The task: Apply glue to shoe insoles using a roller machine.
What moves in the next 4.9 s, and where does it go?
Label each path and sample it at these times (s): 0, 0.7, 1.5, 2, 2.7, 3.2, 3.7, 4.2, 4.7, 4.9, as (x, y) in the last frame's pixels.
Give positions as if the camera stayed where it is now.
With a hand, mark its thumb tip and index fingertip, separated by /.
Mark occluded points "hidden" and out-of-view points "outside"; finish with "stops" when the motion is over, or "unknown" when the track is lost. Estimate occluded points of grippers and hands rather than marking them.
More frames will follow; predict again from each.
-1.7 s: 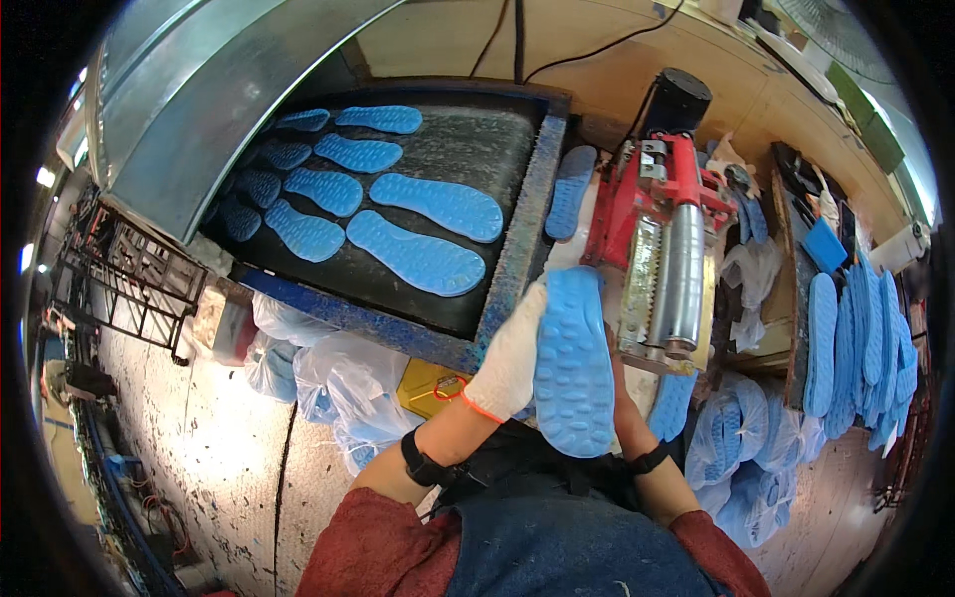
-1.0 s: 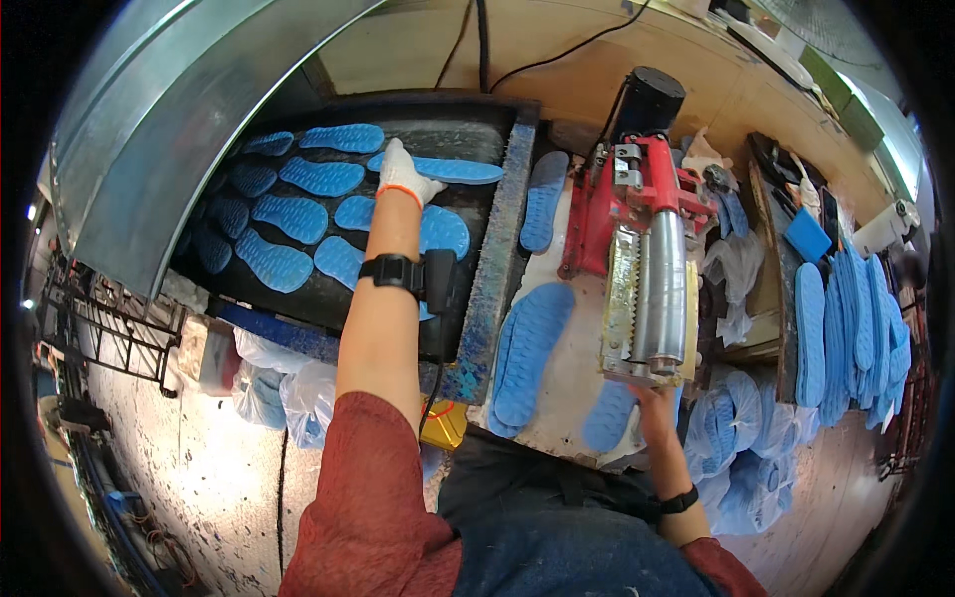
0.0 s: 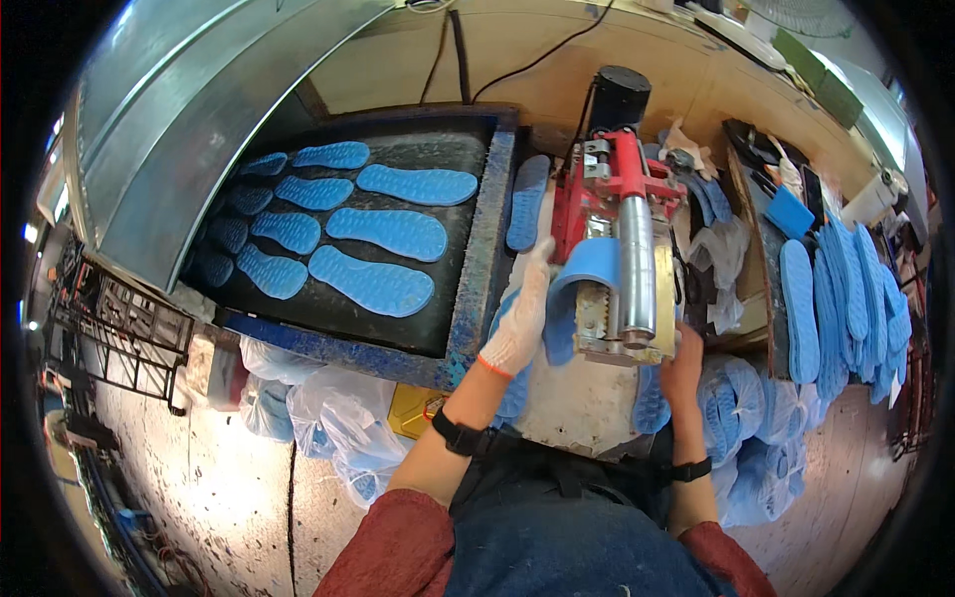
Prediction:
blue foam insole: (582, 269) (444, 144) (415, 146) stops
blue foam insole: (649, 400) (649, 400) (649, 400) (649, 400) (669, 354) (680, 423) (691, 427) (680, 381) (638, 375) (639, 375)
left hand: (533, 259)/(552, 245) (408, 139)/(424, 144) (533, 326)/(514, 293) (543, 323)/(514, 293) (563, 334)/(542, 317) (550, 336)/(539, 321) (539, 338)/(533, 321) (571, 344)/(555, 314) (558, 346)/(542, 322) (555, 341)/(543, 321)
right hand: (667, 346)/(675, 318) (635, 370)/(655, 344) (644, 352)/(673, 335) (620, 364)/(651, 327) (617, 345)/(632, 320) (621, 389)/(627, 347) (641, 399)/(630, 356) (657, 360)/(651, 344) (628, 341)/(640, 340) (632, 340)/(643, 344)

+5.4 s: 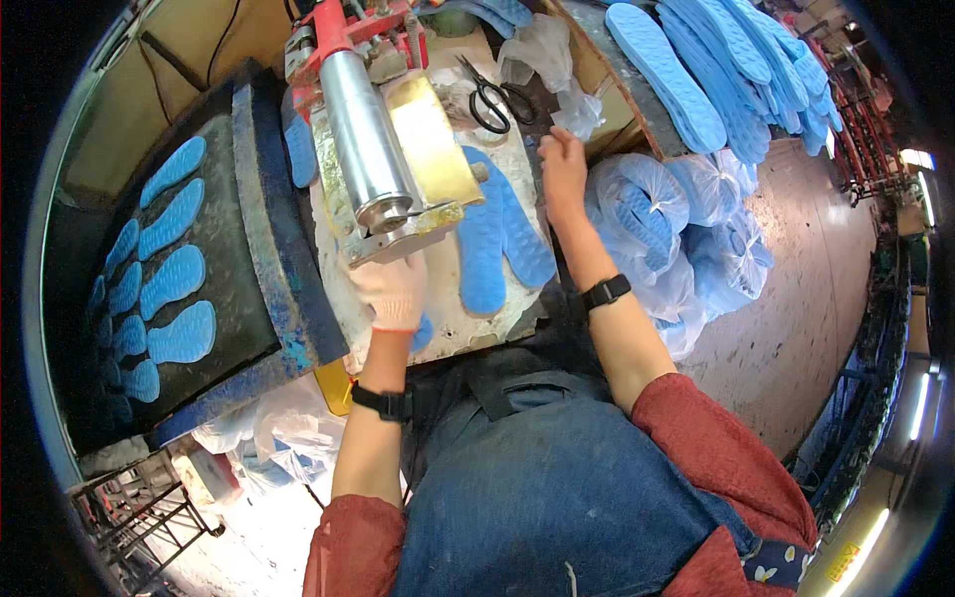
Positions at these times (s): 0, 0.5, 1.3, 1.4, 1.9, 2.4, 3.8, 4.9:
blue foam insole: (480, 239) (480, 239) (480, 239) (480, 239) (480, 239) (480, 239) (480, 239) (485, 113)
left hand: (412, 240)/(385, 228) (578, 267)/(584, 275) (478, 275)/(481, 279) (417, 271)/(417, 278) (264, 265)/(255, 254) (273, 270)/(261, 257) (271, 267)/(261, 254) (247, 275)/(243, 252)
right hand: (540, 139)/(548, 126) (562, 115)/(566, 105) (503, 169)/(505, 161) (491, 208)/(502, 179) (470, 213)/(490, 187) (477, 218)/(495, 196) (718, 67)/(692, 84) (528, 128)/(512, 98)

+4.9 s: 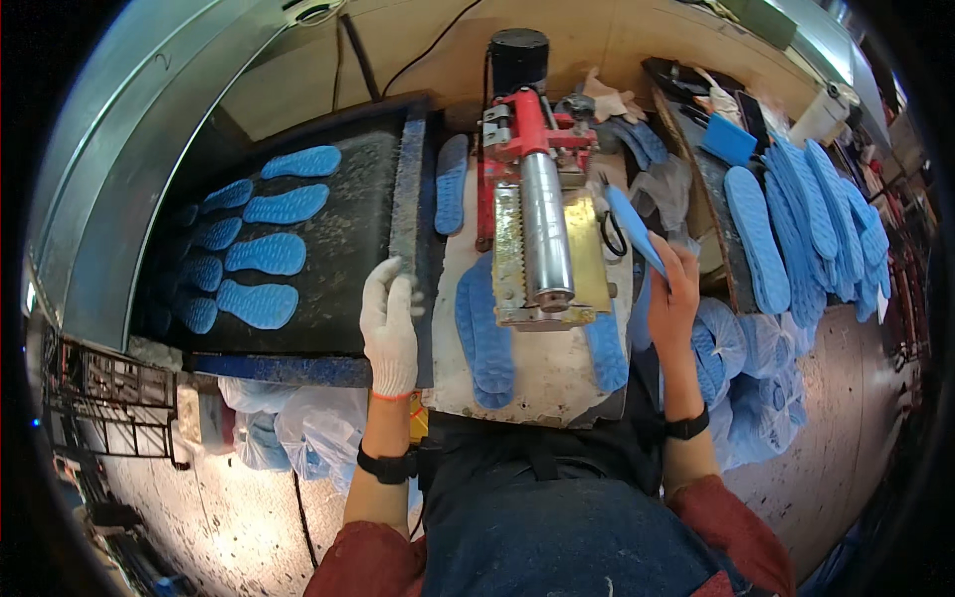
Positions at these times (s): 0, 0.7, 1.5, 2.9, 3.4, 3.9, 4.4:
blue foam insole: (639, 246) (492, 251) (371, 285) (321, 288) stops
blue foam insole: (606, 346) (606, 346) (632, 243) (382, 243) (366, 227) (324, 234) (324, 234)
blue foam insole: (489, 328) (489, 328) (489, 328) (615, 325) (610, 348) (583, 226) (487, 252)
left hand: (402, 280)/(400, 260) (453, 252)/(466, 218) (327, 283)/(301, 291) (352, 232)/(356, 226) (289, 232)/(315, 216) (471, 175)/(471, 137) (451, 254)/(480, 239)
right hand: (654, 263)/(652, 237) (596, 303)/(592, 291) (614, 282)/(619, 261) (596, 329)/(608, 311) (613, 310)/(624, 297) (614, 251)/(603, 222) (573, 316)/(569, 303)

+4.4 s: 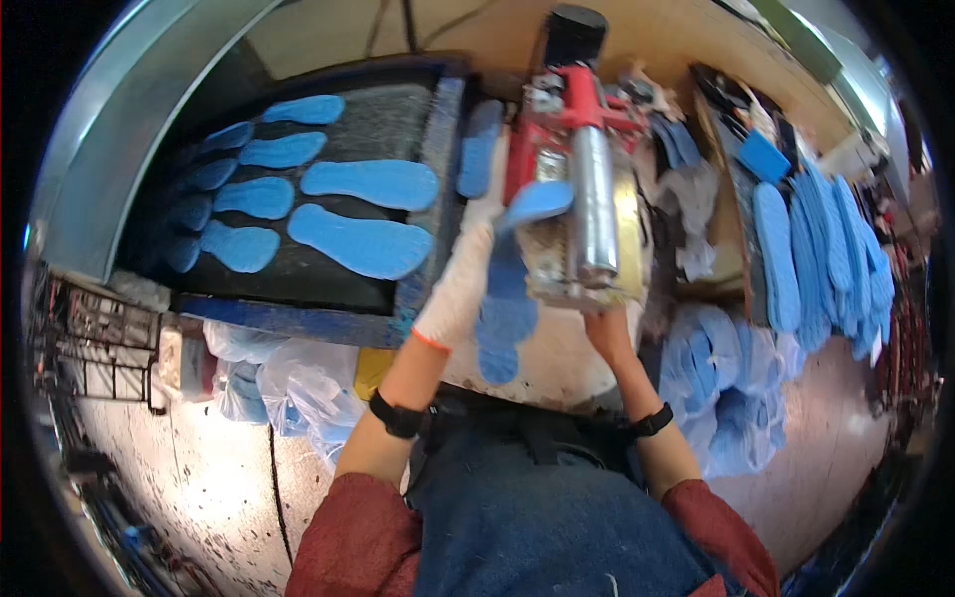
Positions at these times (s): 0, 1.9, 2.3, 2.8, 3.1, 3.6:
blue foam insole: (515, 224) (386, 135) stops
blue foam insole: (500, 346) (527, 223) (420, 144) (399, 99) (388, 95) (388, 95)
left hand: (480, 219)/(508, 209) (479, 225)/(514, 222) (365, 108)/(406, 109) (376, 64)/(383, 76) (452, 214)/(466, 208) (559, 331)/(563, 301)
right hand: (584, 303)/(581, 289) (609, 306)/(609, 291) (589, 314)/(592, 297) (593, 331)/(595, 319) (596, 308)/(595, 304) (642, 318)/(646, 301)

